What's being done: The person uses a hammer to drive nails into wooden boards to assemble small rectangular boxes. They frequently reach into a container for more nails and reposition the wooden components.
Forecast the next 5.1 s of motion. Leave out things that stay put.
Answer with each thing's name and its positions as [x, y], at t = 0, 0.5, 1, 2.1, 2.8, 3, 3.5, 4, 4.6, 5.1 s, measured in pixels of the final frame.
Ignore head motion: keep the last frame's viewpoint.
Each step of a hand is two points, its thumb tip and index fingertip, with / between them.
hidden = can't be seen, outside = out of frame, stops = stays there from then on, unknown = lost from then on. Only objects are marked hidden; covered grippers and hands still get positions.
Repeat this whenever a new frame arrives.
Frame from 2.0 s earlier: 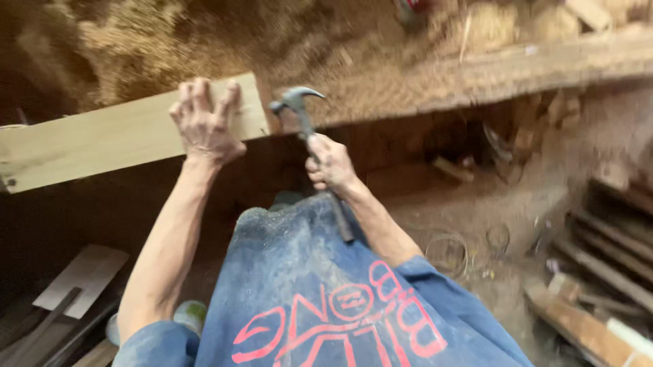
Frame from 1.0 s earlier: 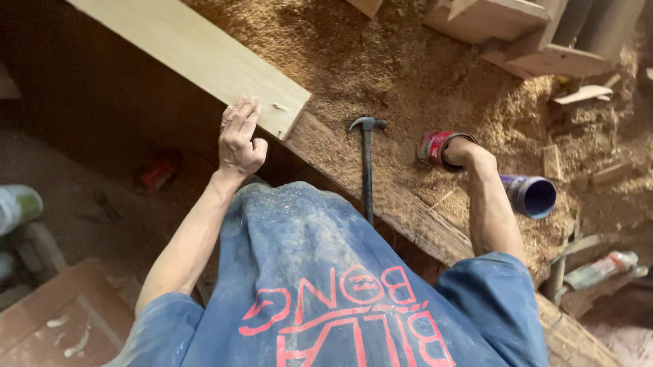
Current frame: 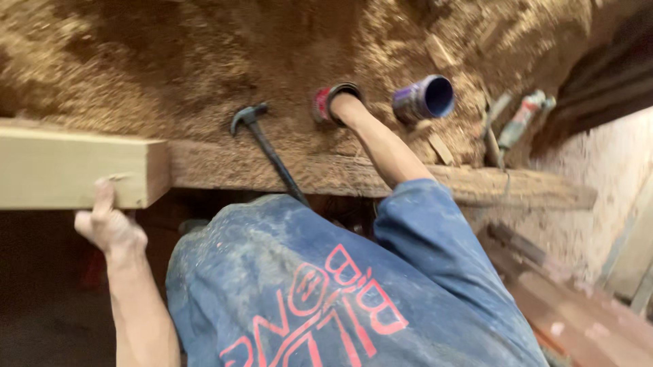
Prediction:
red tin can: [335, 104] [335, 104] [335, 104] [317, 135] [321, 137] [321, 139] [314, 148] [318, 136] stops
long pale wooden box: [61, 170] [19, 187] stops
bunch of small nails: hidden hidden hidden hidden [367, 131] [367, 139] hidden hidden hidden [338, 137]
left hand: [104, 180]/[104, 179] [108, 226]/[123, 210] [188, 198]/[193, 198] [330, 153]/[333, 115] [345, 154]/[330, 120] [345, 156]/[330, 122] [335, 168]/[333, 133] [326, 163]/[343, 137] [324, 170]/[334, 138] [327, 162]/[313, 118]
right hand: [337, 116]/[338, 115] [341, 118]/[340, 115] [331, 122]/[329, 119] [326, 150]/[328, 152] [369, 136]/[364, 130] [364, 147]/[362, 135] [328, 160]/[325, 151] [316, 150]/[315, 145] [321, 148]/[321, 143] [342, 135]/[337, 135]

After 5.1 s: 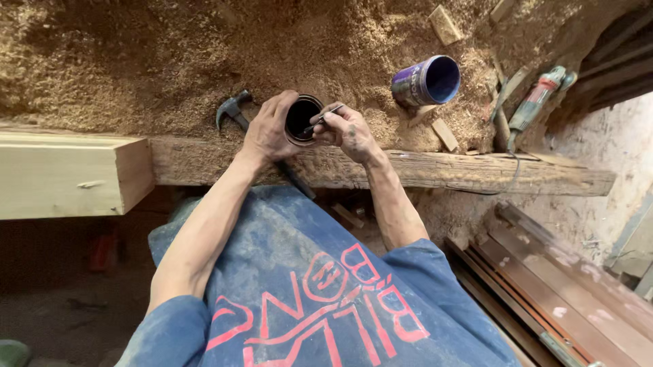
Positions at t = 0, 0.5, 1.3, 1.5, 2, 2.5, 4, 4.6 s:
claw hammer: [243, 122] [243, 122] [243, 122] [243, 122] [265, 126] [208, 142] [240, 173] [232, 159]
red tin can: [300, 119] [304, 124] [296, 94] stops
long pale wooden box: [61, 175] [61, 175] [61, 175] [61, 175] outside outside outside outside
bunch of small nails: [324, 116] [328, 119] [283, 138] [260, 158] [99, 124] [107, 115] [130, 130] hidden
left hand: [313, 144]/[295, 95] [318, 144]/[301, 99] [285, 149]/[287, 135] [266, 174]/[256, 150] [97, 122]/[98, 116] [110, 114]/[108, 107] [132, 130]/[138, 127] [116, 122]/[116, 122]
right hand: [329, 114]/[324, 114] [327, 123]/[324, 117] [284, 132]/[288, 135] [262, 154]/[266, 154] [270, 134]/[276, 122] [203, 149]/[205, 137] [236, 150]/[226, 152] [224, 148]/[225, 160]

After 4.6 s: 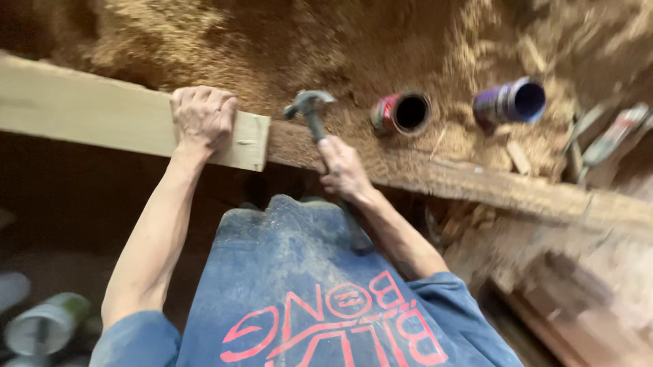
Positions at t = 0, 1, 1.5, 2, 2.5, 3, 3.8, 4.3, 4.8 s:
claw hammer: [326, 153] [314, 145] [300, 158] [304, 156] [505, 196] [551, 163] [305, 166] [349, 187] [271, 181]
long pale wooden box: [117, 112] [83, 102] [89, 97] [90, 101] [93, 101] [86, 105] [98, 98] [93, 95] [88, 98]
left hand: [232, 101]/[230, 101] [224, 71]/[220, 90] [226, 74]/[223, 84] [226, 70]/[222, 80] [223, 72]/[218, 82] [231, 72]/[225, 79] [231, 72]/[229, 83] [231, 70]/[229, 80] [229, 70]/[225, 77]
right hand: [323, 141]/[319, 152] [312, 125]/[317, 135] [303, 153]/[299, 149] [308, 145]/[312, 156] [393, 142]/[372, 146] [519, 153]/[470, 150] [310, 168]/[310, 179] [313, 192]/[312, 172] [272, 172]/[280, 182]

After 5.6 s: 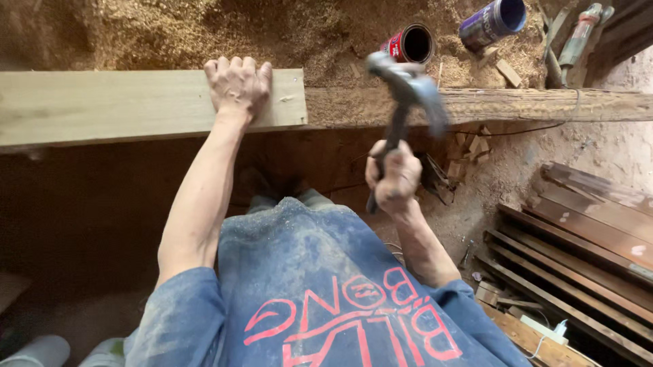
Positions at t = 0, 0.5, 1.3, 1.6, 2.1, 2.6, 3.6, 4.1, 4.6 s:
claw hammer: [396, 127] [393, 125] [340, 169] [353, 148] [339, 127] [385, 160] [337, 165] [374, 121] [376, 109]
long pale wooden box: [143, 105] [150, 104] [144, 109] [150, 107] [160, 111] [179, 109] [186, 114] [195, 115] [176, 116]
left hand: [267, 66]/[248, 75] [259, 61]/[248, 66] [261, 63]/[251, 71] [267, 65]/[257, 76] [276, 66]/[264, 77] [267, 71]/[250, 89] [257, 80]/[245, 95] [190, 116]/[162, 130] [140, 155]/[130, 126]
right hand: [395, 154]/[372, 157] [392, 149]/[377, 158] [340, 168]/[340, 179] [352, 164]/[349, 176] [344, 123]/[339, 140] [391, 152]/[377, 152] [343, 148]/[326, 156] [370, 133]/[376, 121] [369, 126]/[379, 114]

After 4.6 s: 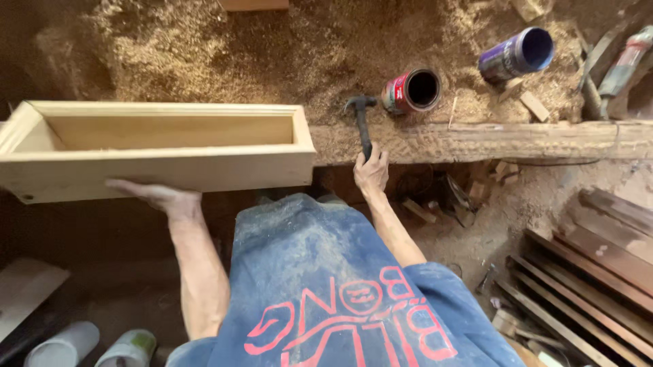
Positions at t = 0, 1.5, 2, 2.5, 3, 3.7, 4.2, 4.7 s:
claw hammer: [365, 138] [347, 145] [348, 144] [350, 142] [347, 143] [348, 152] stops
long pale wooden box: [158, 148] [185, 154] [166, 151] [143, 161] [149, 152] [184, 155] [154, 146] [154, 146]
left hand: [117, 190]/[116, 158] [220, 182]/[218, 183] [199, 172]/[198, 170] [199, 175]/[199, 170] [214, 161]/[208, 156] [243, 168]/[238, 167] [246, 192]/[238, 189] [262, 187]/[254, 182]
right hand: [360, 154]/[372, 141] [355, 145]/[372, 137] [354, 150]/[369, 142] [354, 149]/[368, 141] [354, 145]/[368, 137] [397, 122]/[399, 117] [390, 98]/[389, 96] [388, 102]/[381, 97]

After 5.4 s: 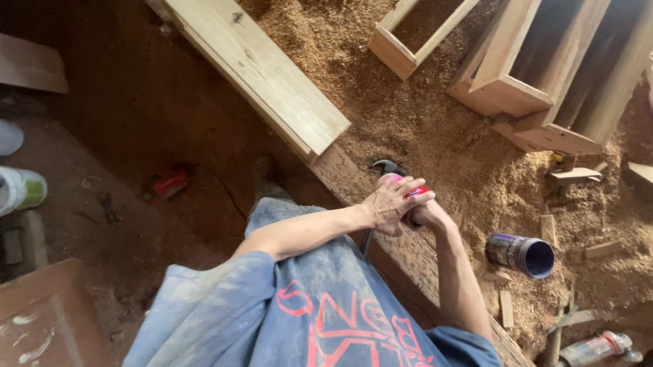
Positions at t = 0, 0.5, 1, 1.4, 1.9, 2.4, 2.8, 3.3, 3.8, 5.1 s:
claw hammer: [386, 169] [386, 169] [386, 169] [386, 169] [413, 208] [411, 227] [353, 202] [315, 168] [320, 166] [328, 161]
red tin can: [405, 199] [399, 210] [434, 200] [447, 195] stops
bunch of small nails: hidden hidden [441, 247] [407, 229] [355, 187] [344, 154] [340, 152] [336, 149] [333, 152] hidden
left hand: [398, 229]/[429, 194] [394, 232]/[420, 205] [428, 219]/[435, 191] [406, 223]/[406, 216] [360, 186]/[356, 186] [343, 156]/[343, 152] [341, 154]/[340, 151] [337, 149]/[336, 146] [335, 152]/[335, 150] [333, 119]/[342, 103]
right hand: [401, 212]/[396, 196] [388, 225]/[387, 215] [438, 244]/[439, 240] [405, 232]/[401, 232] [381, 214]/[398, 205] [381, 232]/[384, 224] [339, 215]/[347, 208] [326, 195]/[337, 187] [330, 197]/[342, 189] [331, 205]/[335, 206]

